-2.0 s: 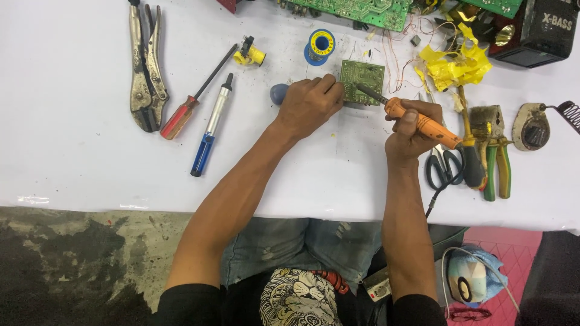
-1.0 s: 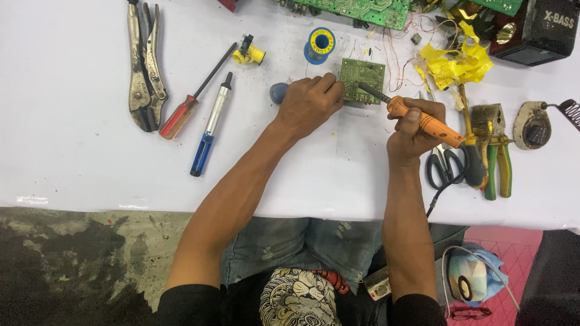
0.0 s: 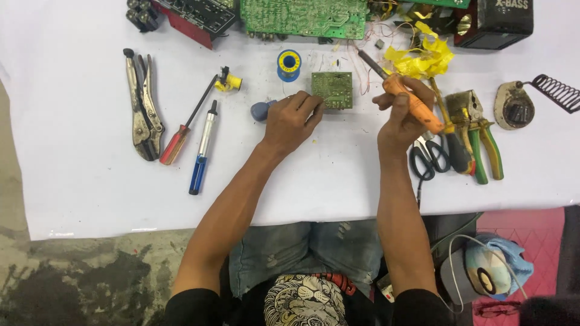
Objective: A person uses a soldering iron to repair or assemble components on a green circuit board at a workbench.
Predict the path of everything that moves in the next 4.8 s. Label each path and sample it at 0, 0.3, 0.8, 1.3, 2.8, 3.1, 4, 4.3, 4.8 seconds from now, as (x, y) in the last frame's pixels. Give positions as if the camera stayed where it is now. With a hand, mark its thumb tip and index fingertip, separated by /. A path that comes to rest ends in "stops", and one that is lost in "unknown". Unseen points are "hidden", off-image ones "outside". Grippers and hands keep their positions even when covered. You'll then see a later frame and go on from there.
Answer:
orange soldering iron: (401, 92) (365, 86) (361, 86) (359, 85) (396, 108) (391, 109) stops
left hand: (320, 103)/(320, 102) (328, 102)/(328, 101) (329, 96)/(332, 94) (326, 99)/(326, 96) (329, 102)/(327, 101) stops
right hand: (404, 95)/(404, 80) (349, 96)/(353, 79) (346, 93)/(355, 81) (346, 92)/(353, 80) (398, 107)/(385, 100) (392, 107)/(382, 101) (395, 107)/(383, 100) (392, 104)/(382, 99) (390, 102)/(379, 98)

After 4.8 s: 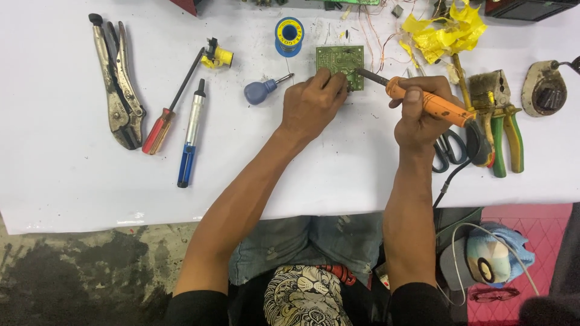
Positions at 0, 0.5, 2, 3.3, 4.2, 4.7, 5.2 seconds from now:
right hand: (414, 90)/(399, 84) (418, 90)/(403, 86) (429, 87)/(411, 82) stops

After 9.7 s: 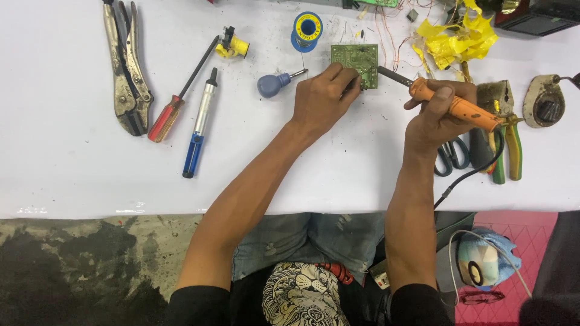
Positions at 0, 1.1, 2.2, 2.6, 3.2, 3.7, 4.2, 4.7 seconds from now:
orange soldering iron: (435, 96) (432, 94) (419, 98) (421, 97) (429, 96) (427, 98) (422, 98) (422, 97)
right hand: (448, 88)/(435, 86) (444, 84)/(429, 84) (423, 89)/(413, 86) (427, 88)/(416, 85) (442, 89)/(427, 86) (438, 91)/(426, 88) (428, 91)/(417, 88) (432, 90)/(419, 87)

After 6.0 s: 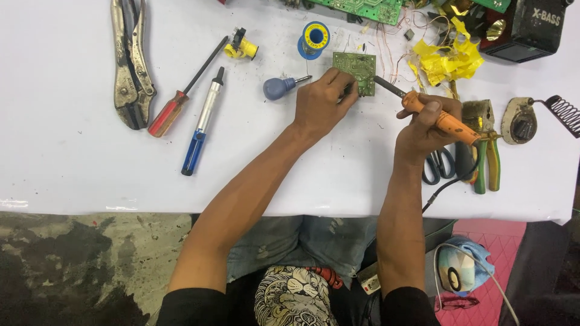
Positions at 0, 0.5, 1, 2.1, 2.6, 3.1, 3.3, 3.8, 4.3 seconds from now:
orange soldering iron: (424, 109) (425, 107) (427, 109) (453, 97) (398, 85) (393, 88) stops
left hand: (356, 84)/(350, 84) (356, 84)/(350, 85) (354, 85)/(349, 86) (355, 84)/(353, 83) (356, 93)/(358, 91) (357, 88)/(358, 85) (362, 87)/(365, 86) (360, 89)/(360, 88) (360, 90)/(361, 89)
right hand: (439, 102)/(424, 99) (437, 99)/(424, 98) (443, 102)/(427, 100) (458, 105)/(457, 86) (380, 91)/(384, 83) (373, 89)/(377, 87) (374, 88)/(378, 88) (374, 85)/(380, 88) (377, 89)/(379, 87)

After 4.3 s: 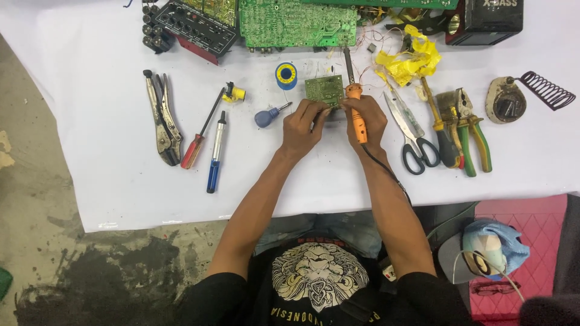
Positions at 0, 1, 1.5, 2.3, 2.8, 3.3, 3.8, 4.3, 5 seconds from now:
orange soldering iron: (355, 102) (362, 101) (368, 98) (363, 102) (377, 102) (387, 124) (382, 125) (381, 126) (380, 134)
right hand: (344, 102)/(342, 102) (350, 104)/(349, 102) (348, 103)/(354, 97) (350, 106)/(353, 104) (368, 109)/(375, 94) (384, 132)/(390, 120) (378, 129)/(386, 119) (376, 130)/(383, 120) (379, 136)/(383, 129)

